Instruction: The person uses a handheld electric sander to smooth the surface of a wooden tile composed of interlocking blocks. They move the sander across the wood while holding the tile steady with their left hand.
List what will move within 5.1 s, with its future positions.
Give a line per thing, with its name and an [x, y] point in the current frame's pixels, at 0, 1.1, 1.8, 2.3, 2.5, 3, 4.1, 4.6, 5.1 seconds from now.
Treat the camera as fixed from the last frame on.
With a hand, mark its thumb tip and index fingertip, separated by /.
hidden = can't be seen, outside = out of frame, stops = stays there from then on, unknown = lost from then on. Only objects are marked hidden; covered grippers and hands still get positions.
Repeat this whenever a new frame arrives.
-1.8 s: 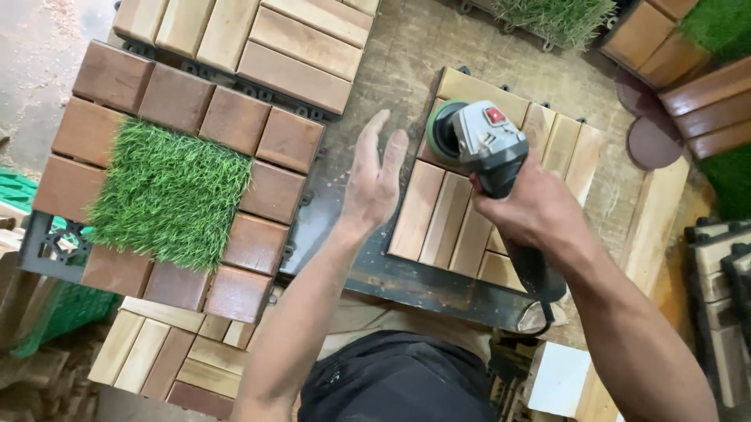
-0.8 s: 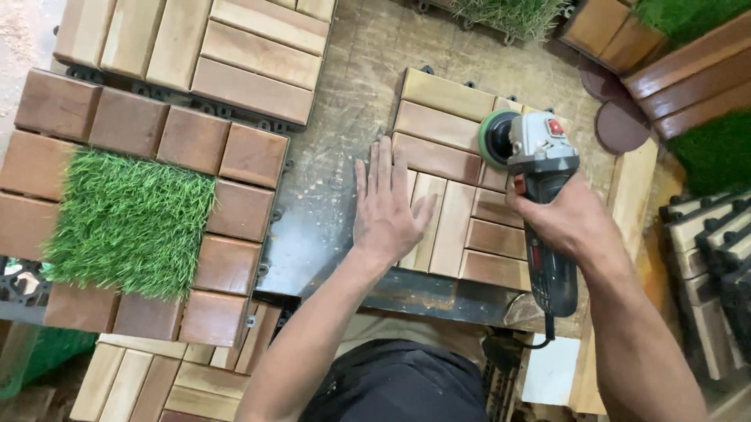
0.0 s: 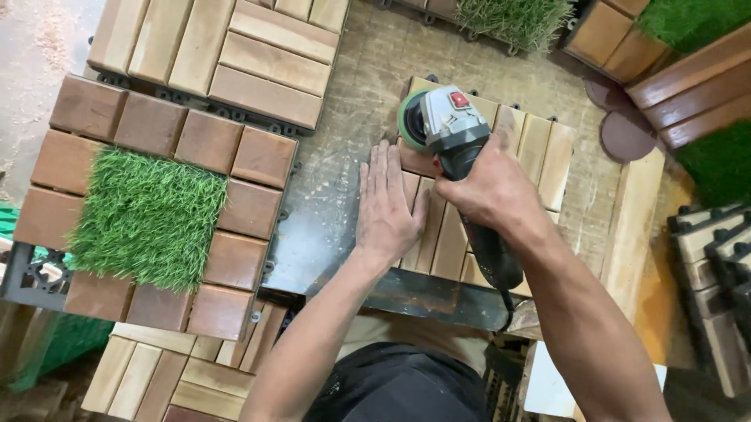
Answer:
handheld electric sander: [467, 168] [536, 150] [604, 173] [603, 239] [594, 255] [537, 295] [532, 156] [533, 149] [560, 172]
left hand: [428, 192]/[395, 148] [460, 176]/[430, 123] [497, 160]/[470, 99] [478, 143]/[473, 109] [478, 138]/[460, 100] [478, 161]/[476, 126] [433, 189]/[405, 146] stops
right hand: [429, 179]/[486, 152] [498, 157]/[529, 151] [575, 177]/[603, 175] [564, 239]/[606, 238] [554, 258]/[601, 254] [512, 311]/[548, 292] [488, 140]/[542, 144] [508, 123]/[560, 127] [537, 150]/[591, 146]

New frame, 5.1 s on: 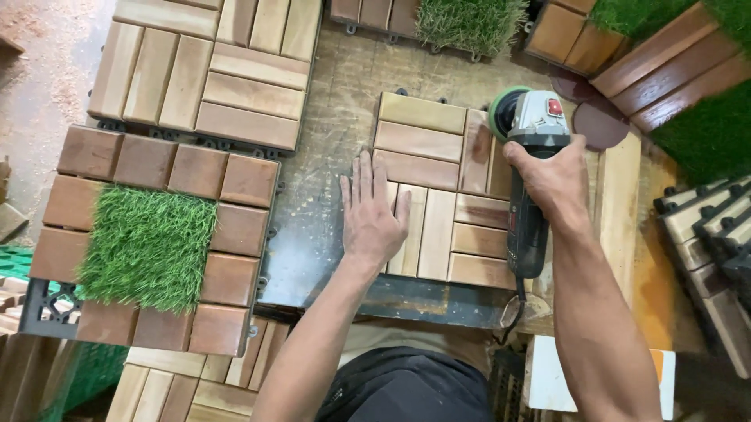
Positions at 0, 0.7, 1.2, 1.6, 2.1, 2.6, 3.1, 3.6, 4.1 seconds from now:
handheld electric sander: [533, 166] [549, 171] [512, 157] [462, 142] [438, 125] [439, 128] [480, 146] [564, 183] [493, 170]
right hand: [506, 147]/[561, 139] [529, 154]/[577, 143] [479, 129]/[541, 115] [425, 126]/[481, 103] [401, 103]/[451, 86] [404, 104]/[451, 87] [442, 119]/[499, 106] [545, 155]/[596, 152] [455, 142]/[515, 126]

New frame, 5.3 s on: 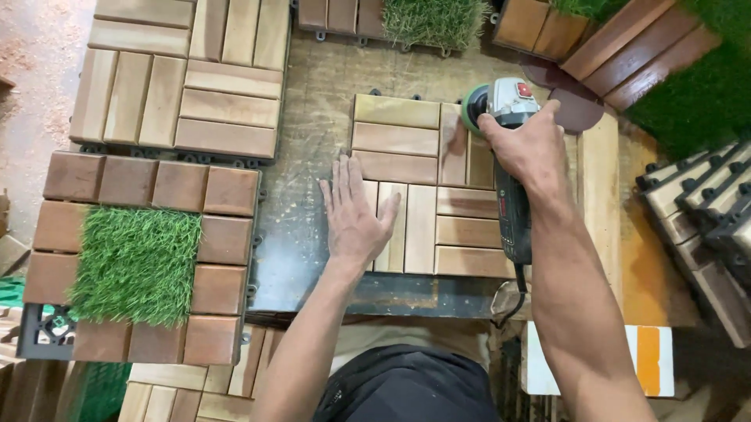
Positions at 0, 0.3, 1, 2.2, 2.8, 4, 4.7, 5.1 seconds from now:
handheld electric sander: [510, 152] [495, 161] [466, 150] [445, 147] [511, 154] [410, 149] [542, 151] [472, 140]
left hand: [400, 197]/[355, 160] [410, 209]/[382, 175] [400, 212]/[390, 187] [376, 198]/[358, 166] [381, 198]/[365, 167] [376, 194]/[348, 160] [383, 197]/[357, 163] [384, 198]/[356, 162]
right hand: [479, 120]/[548, 109] [461, 130]/[530, 113] [430, 122]/[502, 100] [416, 119]/[475, 110] [487, 122]/[542, 119] [371, 126]/[437, 93] [510, 123]/[579, 114] [435, 111]/[511, 91]

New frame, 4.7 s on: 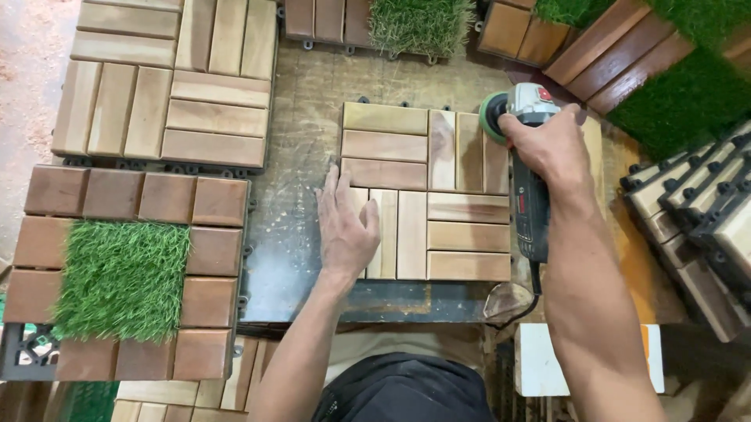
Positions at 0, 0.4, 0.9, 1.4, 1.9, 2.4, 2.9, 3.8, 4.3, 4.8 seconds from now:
handheld electric sander: [529, 155] [461, 145] [405, 139] [530, 169] [445, 176] [400, 179] [511, 181] [406, 197] [439, 197] [545, 217]
left hand: [374, 203]/[348, 170] [376, 204]/[347, 169] [374, 203]/[343, 170] [376, 204]/[347, 171] [374, 203]/[344, 173] [374, 200]/[328, 172] [390, 198]/[356, 162] [333, 166]/[320, 140] [324, 166]/[313, 141] [342, 166]/[323, 140]
right hand: [497, 128]/[563, 118] [423, 118]/[497, 97] [364, 114]/[433, 81] [501, 136]/[562, 131] [408, 149]/[465, 135] [361, 155]/[416, 128] [485, 151]/[542, 141] [364, 179]/[426, 148] [402, 177]/[462, 152] [516, 184]/[575, 181]

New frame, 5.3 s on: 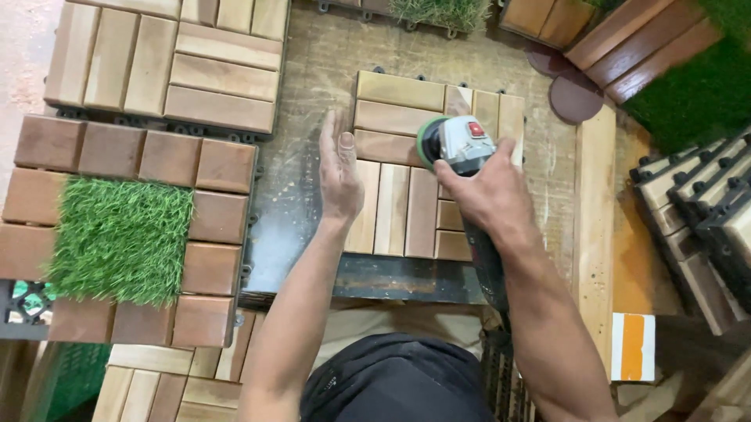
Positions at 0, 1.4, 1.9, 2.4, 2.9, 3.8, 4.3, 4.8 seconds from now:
handheld electric sander: [472, 190] [529, 163] [405, 153] [499, 149] [568, 200] [548, 250] [539, 237] [551, 194]
light wooden slatted deck tile: [438, 170] [439, 168] [437, 168] [438, 169] [432, 165] [436, 211] [447, 221] [441, 166]
left hand: [345, 136]/[331, 111] [346, 137]/[330, 110] [346, 132]/[322, 108] [360, 135]/[329, 109] [425, 114]/[398, 70] [376, 254]/[340, 265] [448, 323]/[425, 257] [439, 215]/[406, 161]
right hand: [437, 163]/[498, 149] [503, 130]/[559, 129] [365, 125]/[421, 105] [464, 117]/[528, 102] [538, 159]/[599, 154] [527, 221]/[562, 205] [518, 203]/[563, 185] [525, 157]/[571, 138]

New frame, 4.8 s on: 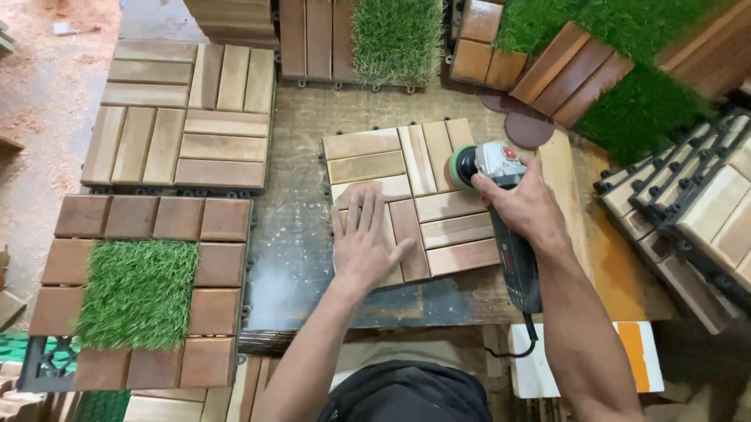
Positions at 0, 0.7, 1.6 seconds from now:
handheld electric sander: [507, 211] [496, 163] [461, 154]
left hand: [416, 242]/[382, 197] [405, 181]/[365, 151] [401, 180]/[363, 145]
right hand: [475, 181]/[518, 162] [472, 135]/[520, 121] [430, 124]/[481, 107]

